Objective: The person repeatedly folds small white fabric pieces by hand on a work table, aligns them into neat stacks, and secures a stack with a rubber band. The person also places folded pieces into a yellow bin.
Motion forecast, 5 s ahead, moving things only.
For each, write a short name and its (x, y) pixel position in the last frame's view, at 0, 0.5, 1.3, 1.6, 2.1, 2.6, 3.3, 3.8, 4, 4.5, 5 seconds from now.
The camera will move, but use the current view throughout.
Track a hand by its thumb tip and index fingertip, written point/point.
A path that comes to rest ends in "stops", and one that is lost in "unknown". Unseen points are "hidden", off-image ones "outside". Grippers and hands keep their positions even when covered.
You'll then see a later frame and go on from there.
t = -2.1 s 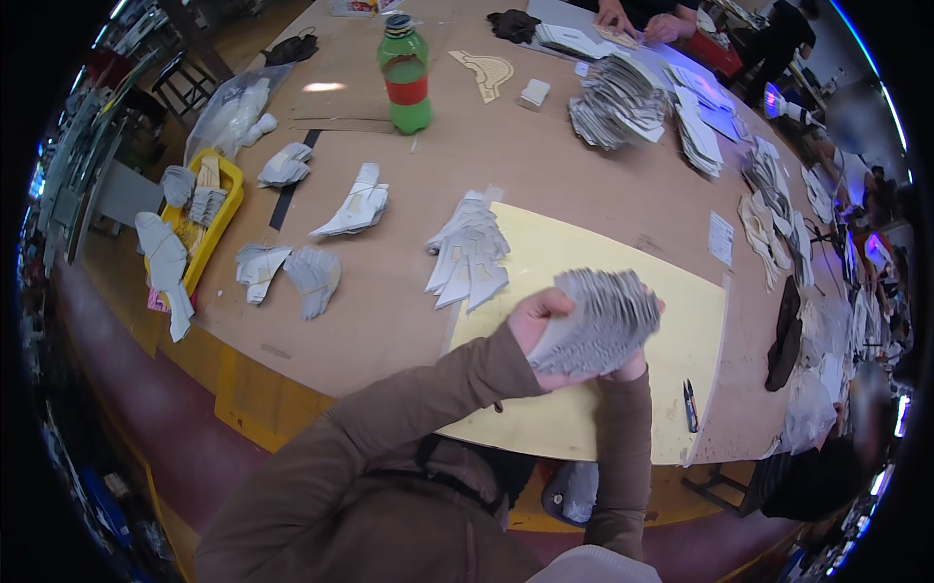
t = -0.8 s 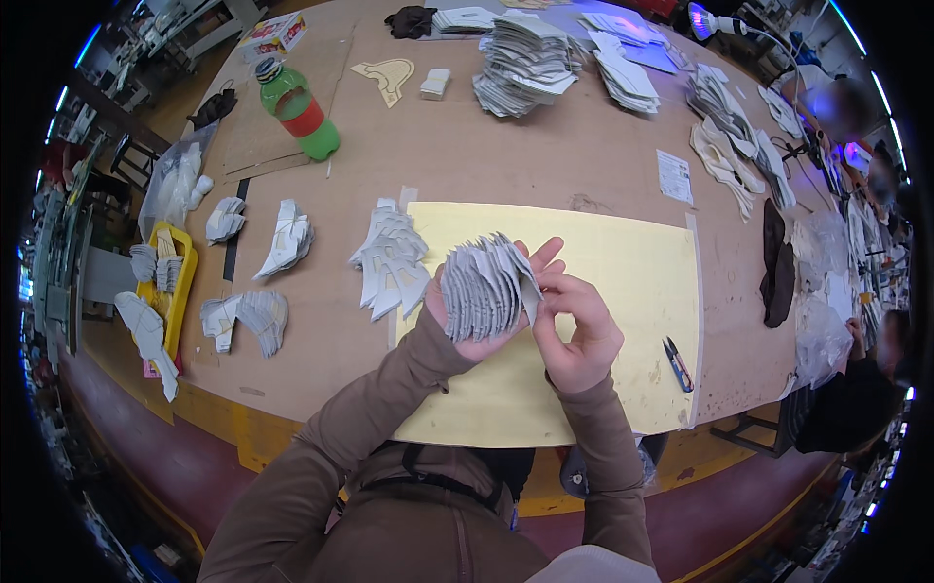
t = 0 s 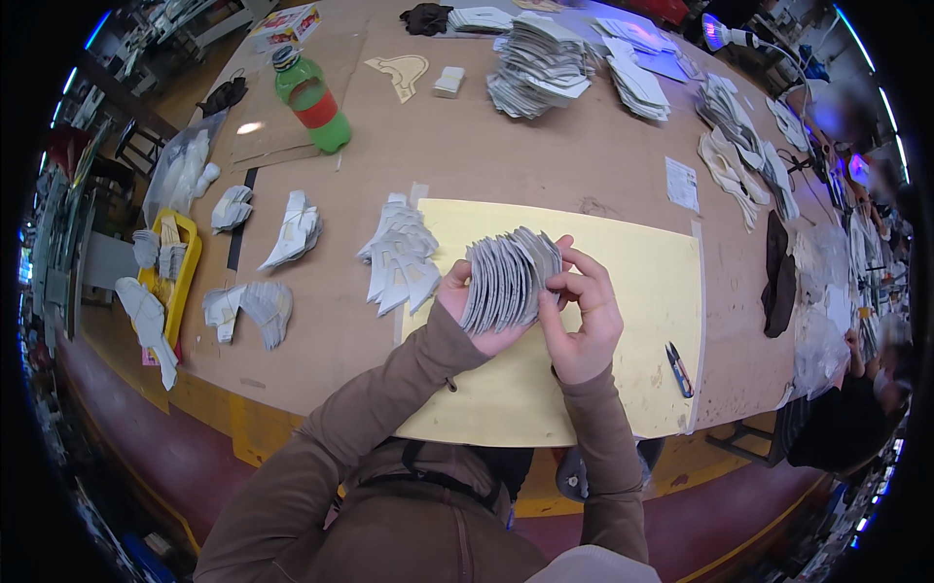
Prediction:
stack of white fabric pieces: (511, 280) (511, 278) (511, 275) (511, 276) (511, 277) (511, 278) (514, 278) (511, 273) (533, 279) stops
left hand: (475, 253)/(543, 237) (475, 258)/(536, 238) (468, 259)/(527, 237) (471, 264)/(530, 240) (474, 265)/(529, 240) (475, 265)/(532, 237) (473, 271)/(534, 247) (495, 279)/(525, 239) (529, 304)/(532, 236) (526, 314)/(526, 242) (542, 303)/(540, 252)
right hand: (549, 293)/(554, 280) (544, 296)/(551, 282) (542, 295)/(542, 279) (535, 297)/(542, 281) (534, 299)/(536, 283) (537, 302)/(536, 288) (516, 312)/(536, 288) (529, 303)/(548, 271) (558, 283)/(574, 236) (555, 263)/(559, 224) (594, 279)/(601, 234)

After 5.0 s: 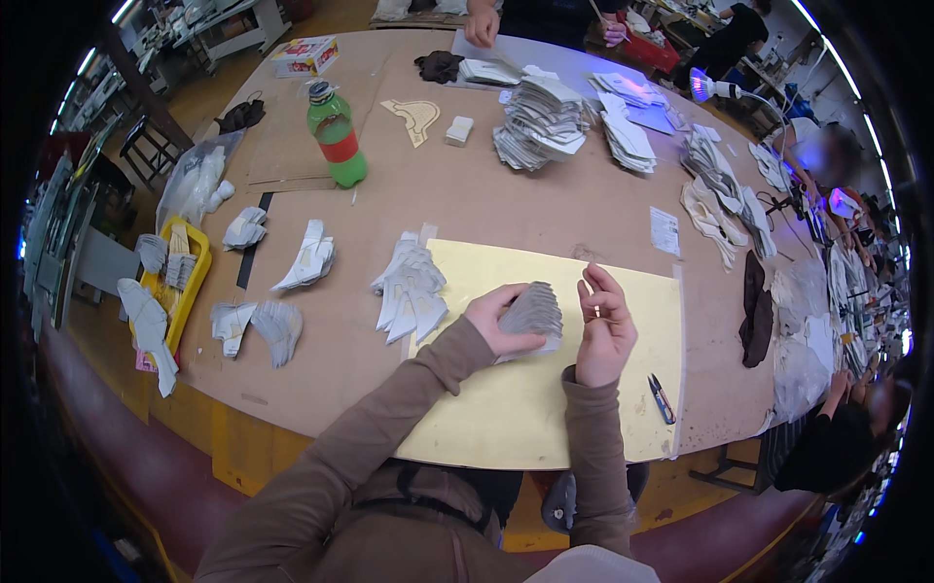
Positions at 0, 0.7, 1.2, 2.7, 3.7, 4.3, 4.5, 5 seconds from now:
stack of white fabric pieces: (531, 316) (519, 393) (489, 271) (544, 328) (516, 351) (530, 349) (526, 332) (527, 300)
yellow rubber band: hidden (541, 403) (528, 339) (585, 333) (522, 347) (528, 344) (517, 331) (524, 297)
left hand: (537, 337)/(535, 292) (534, 379)/(539, 367) (484, 264)/(513, 281) (542, 345)/(552, 330) (507, 366)/(514, 352) (531, 366)/(528, 344) (534, 356)/(530, 333) (521, 299)/(539, 307)
right hand: (584, 316)/(591, 275) (515, 401)/(508, 366) (568, 427)/(561, 379) (613, 306)/(599, 322) (517, 377)/(518, 321) (531, 363)/(529, 338) (532, 348)/(539, 312) (546, 325)/(561, 289)

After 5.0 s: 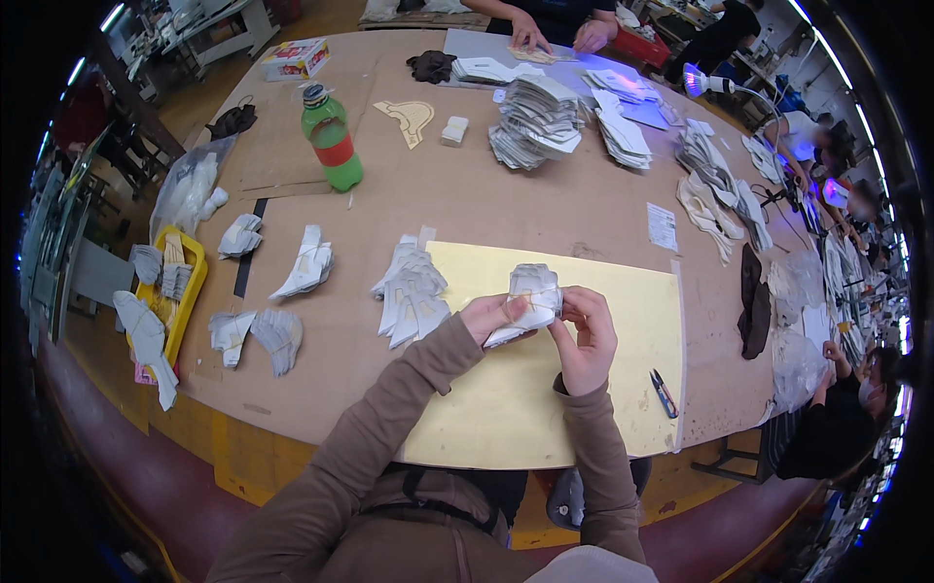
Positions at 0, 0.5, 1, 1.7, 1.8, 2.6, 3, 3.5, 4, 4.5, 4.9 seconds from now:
stack of white fabric pieces: (530, 302) (544, 320) (537, 335) (547, 309) (545, 299) (171, 294) (164, 316) stops
stack of white fabric pieces: (410, 291) (410, 291) (410, 291) (410, 291) (410, 291) (410, 291) (410, 291) (428, 282) (445, 298) (443, 314) (487, 303)
yellow rubber band: (528, 299) (543, 317) (538, 329) (542, 312) (541, 302) (164, 296) (154, 323) hidden hidden hidden hidden
left hand: (524, 300)/(540, 307) (530, 329)/(542, 304) (507, 305)/(515, 316) (554, 331)/(542, 288) (550, 315)/(540, 282) (169, 300)/(168, 304) (253, 297)/(235, 281) (444, 309)/(405, 234) (444, 326)/(434, 262) (452, 333)/(447, 275) (478, 319)/(484, 259)
right hand: (549, 325)/(563, 289) (552, 322)/(555, 283) (564, 331)/(555, 292) (571, 303)/(571, 271) (583, 297)/(580, 264) (574, 290)/(575, 266) (573, 294)/(572, 271) (539, 310)/(540, 286) (435, 322)/(466, 264) (426, 332)/(451, 275) (481, 296)/(512, 254)

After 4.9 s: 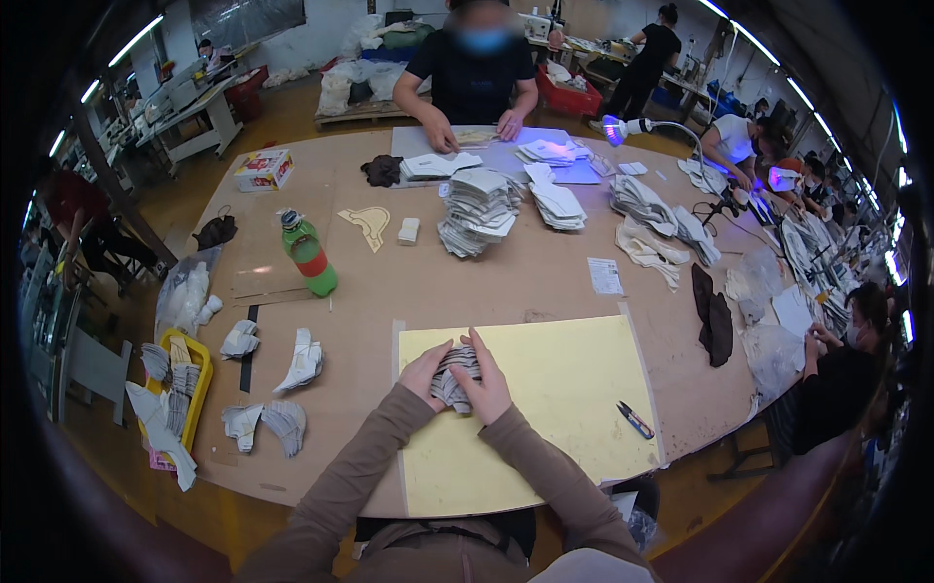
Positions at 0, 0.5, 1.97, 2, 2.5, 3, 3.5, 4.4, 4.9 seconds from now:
stack of white fabric pieces: (457, 375) (450, 365) (443, 371) (442, 371) (439, 368) (431, 371) (405, 364) (368, 374) (366, 375)
left hand: (454, 390)/(449, 339) (448, 389)/(440, 338) (458, 395)/(433, 339) (458, 395)/(432, 338) (452, 391)/(425, 332) (447, 397)/(426, 335) (388, 349)/(416, 334) (349, 342)/(390, 320) (355, 343)/(385, 320)
right hand: (451, 370)/(472, 330) (467, 365)/(477, 325) (445, 383)/(467, 337) (446, 382)/(466, 338) (435, 386)/(458, 339) (432, 387)/(456, 336) (483, 353)/(493, 323) (472, 361)/(465, 346) (473, 361)/(466, 346)

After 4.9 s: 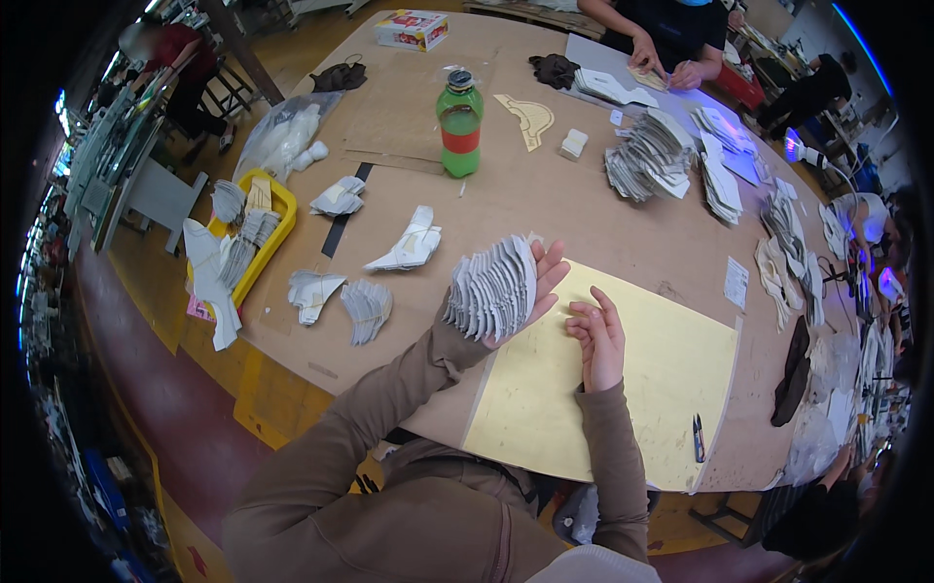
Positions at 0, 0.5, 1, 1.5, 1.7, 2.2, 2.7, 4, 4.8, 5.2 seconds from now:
stack of white fabric pieces: (493, 290) (500, 295) (502, 296) (523, 287) (525, 286) (548, 293) (558, 312) (564, 321) (547, 303) (565, 295)
left hand: (487, 245)/(537, 235) (496, 252)/(548, 242) (498, 252)/(555, 245) (501, 254)/(562, 242) (505, 257)/(561, 244) (553, 309)/(553, 261) (552, 340)/(561, 278) (563, 350)/(577, 298) (550, 329)/(550, 276) (571, 297)/(572, 277)

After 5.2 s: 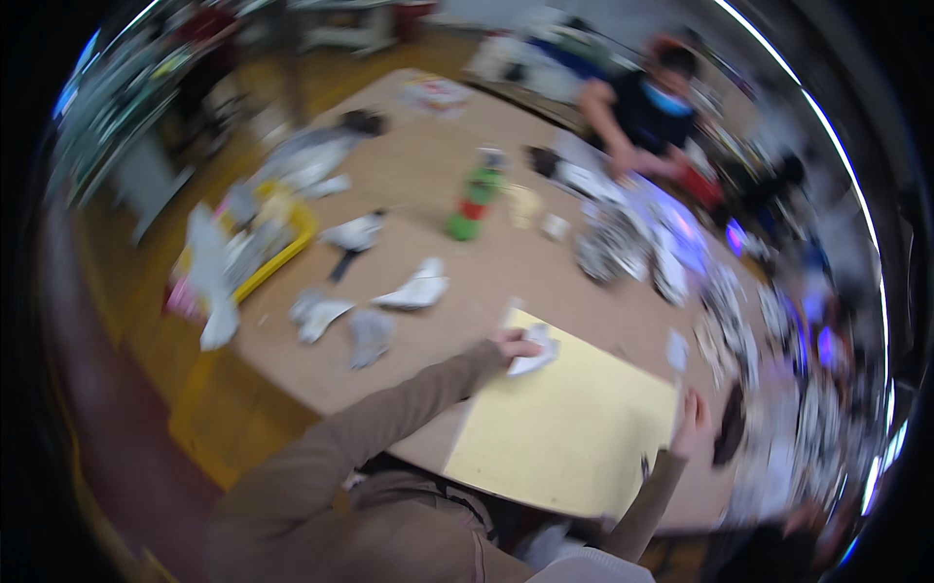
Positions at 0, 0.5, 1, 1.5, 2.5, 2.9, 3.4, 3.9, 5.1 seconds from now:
stack of white fabric pieces: (533, 350) (540, 339) (571, 328) (571, 335) (540, 365) (530, 377) (511, 344) (519, 367) (507, 324)
yellow rubber band: hidden hidden hidden hidden hidden (563, 370) (544, 334) (553, 377) (569, 356)
yellow rubber band: hidden hidden hidden hidden hidden (567, 371) (598, 378) stops
left hand: (539, 351)/(538, 337) (564, 332)/(558, 331) (561, 348)/(556, 338) (557, 361)/(554, 345) (546, 380)/(552, 346) (527, 379)/(551, 368) (496, 335)/(518, 336) (504, 354)/(532, 362) (493, 314)/(518, 316)
right hand: (691, 393)/(688, 385) (384, 259)/(374, 240) (271, 234)/(281, 224) (257, 218)/(264, 217) (595, 376)/(595, 378) (573, 373)/(568, 373) (612, 372)/(613, 364) (560, 382)/(553, 374) (651, 391)/(649, 388)

